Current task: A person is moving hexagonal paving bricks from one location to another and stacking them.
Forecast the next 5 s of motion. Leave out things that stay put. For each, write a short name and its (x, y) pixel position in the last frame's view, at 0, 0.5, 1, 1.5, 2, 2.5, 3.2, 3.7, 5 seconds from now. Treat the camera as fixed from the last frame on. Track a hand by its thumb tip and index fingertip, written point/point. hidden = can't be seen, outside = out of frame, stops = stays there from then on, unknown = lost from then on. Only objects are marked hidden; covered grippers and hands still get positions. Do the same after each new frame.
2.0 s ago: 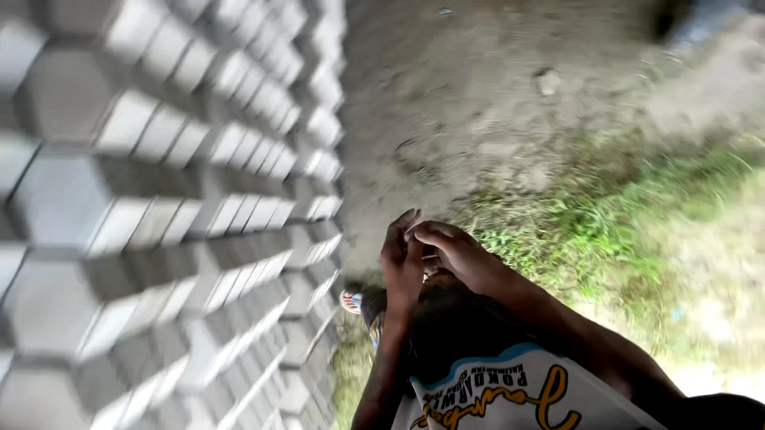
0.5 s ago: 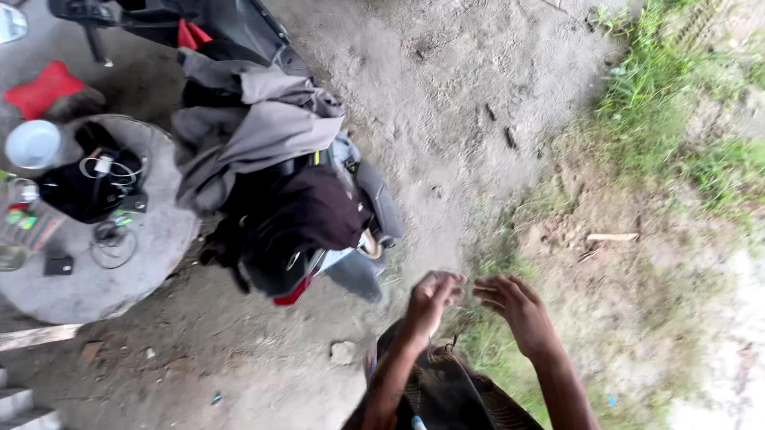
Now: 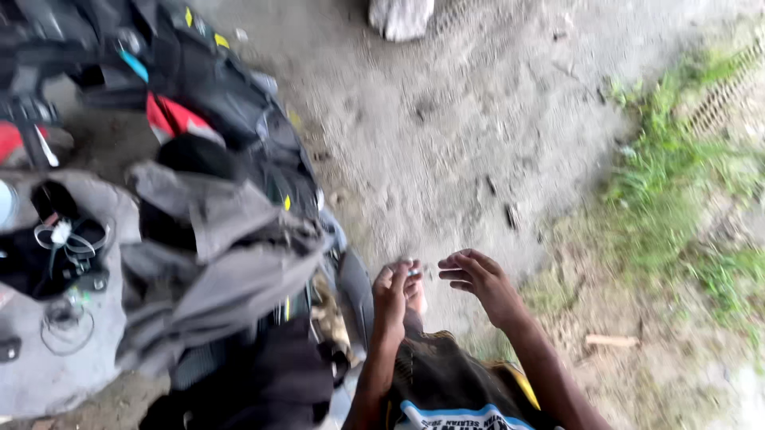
left hand: (401, 254)/(408, 255) (363, 31)/(369, 37) outside outside outside outside outside outside outside
right hand: (455, 248)/(446, 254) (398, 37)/(393, 50) outside outside outside outside outside outside outside

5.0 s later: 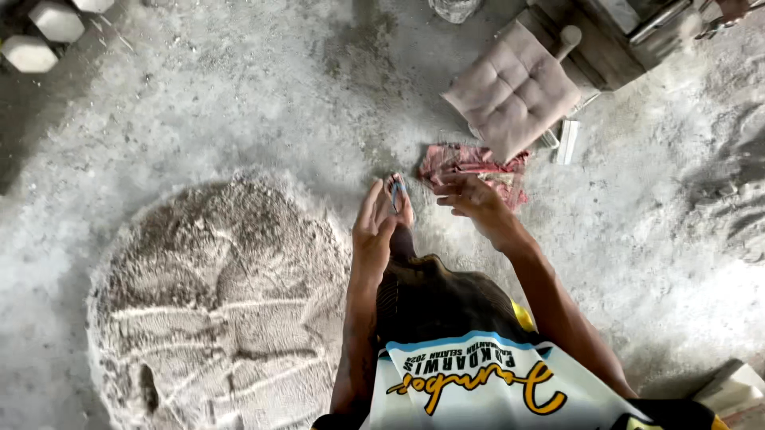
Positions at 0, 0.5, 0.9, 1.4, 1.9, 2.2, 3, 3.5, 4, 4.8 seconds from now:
left hand: (394, 217)/(383, 186) outside outside outside outside outside outside outside outside outside
right hand: (445, 202)/(443, 184) outside outside outside outside outside outside outside outside outside

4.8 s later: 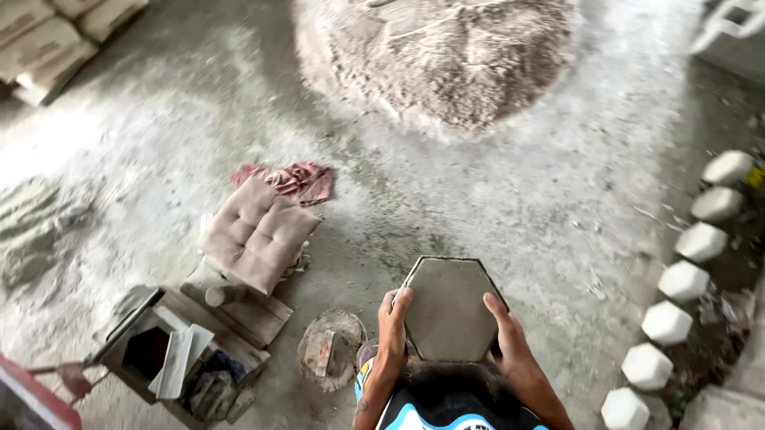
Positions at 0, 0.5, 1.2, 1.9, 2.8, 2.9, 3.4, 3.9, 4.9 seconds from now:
small stack of grey hexagonal paving bricks: (449, 308) (359, 132) outside outside outside outside outside outside outside
left hand: (407, 290)/(411, 298) (320, 134)/(328, 148) outside outside outside outside outside outside outside
right hand: (472, 330)/(481, 297) (374, 89)/(372, 115) outside outside outside outside outside outside outside

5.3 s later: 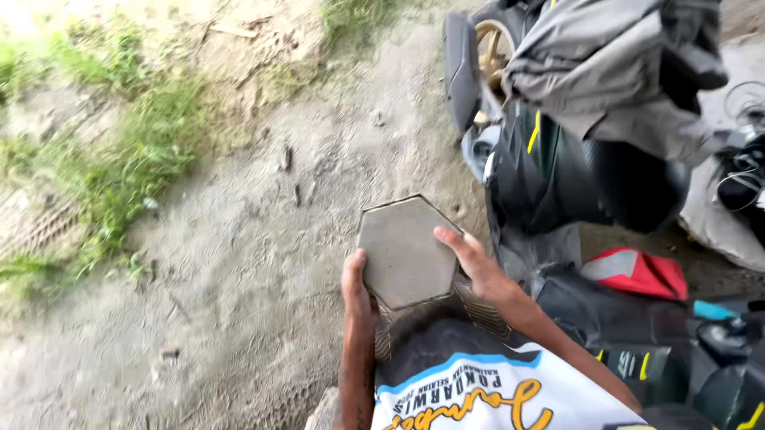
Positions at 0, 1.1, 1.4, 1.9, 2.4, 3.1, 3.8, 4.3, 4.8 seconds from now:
small stack of grey hexagonal paving bricks: (408, 253) outside outside outside outside outside outside outside outside
left hand: (361, 255)/(366, 261) outside outside outside outside outside outside outside outside
right hand: (438, 230)/(432, 236) outside outside outside outside outside outside outside outside

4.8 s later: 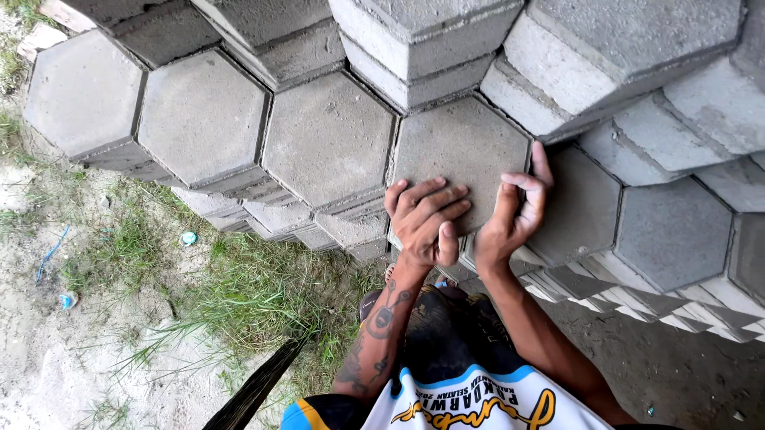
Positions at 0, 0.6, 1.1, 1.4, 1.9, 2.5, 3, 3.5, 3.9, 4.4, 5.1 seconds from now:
left hand: (446, 229)/(473, 208) (445, 323)/(435, 269) (511, 370)/(525, 373) outside outside outside outside outside outside outside outside
right hand: (508, 182)/(505, 184) (476, 296)/(495, 255) (531, 399)/(530, 380) outside outside outside outside outside outside outside outside

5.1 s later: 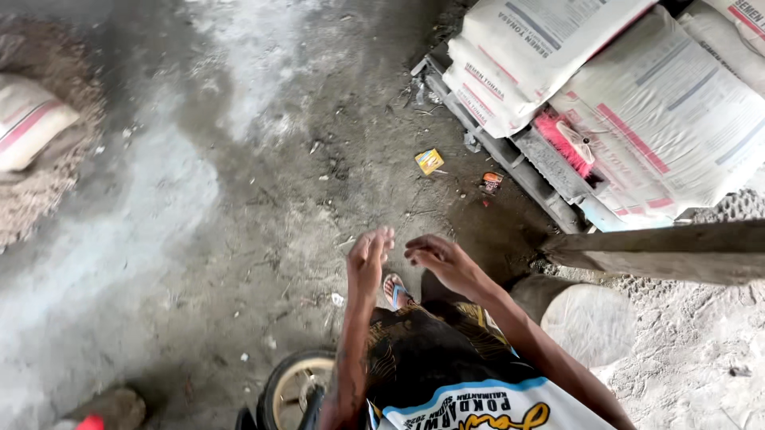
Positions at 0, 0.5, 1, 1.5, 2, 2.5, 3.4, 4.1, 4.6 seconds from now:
left hand: (381, 237)/(388, 232) outside/(407, 5) outside outside outside outside outside outside outside
right hand: (413, 254)/(405, 251) outside/(420, 1) outside outside outside outside outside outside outside

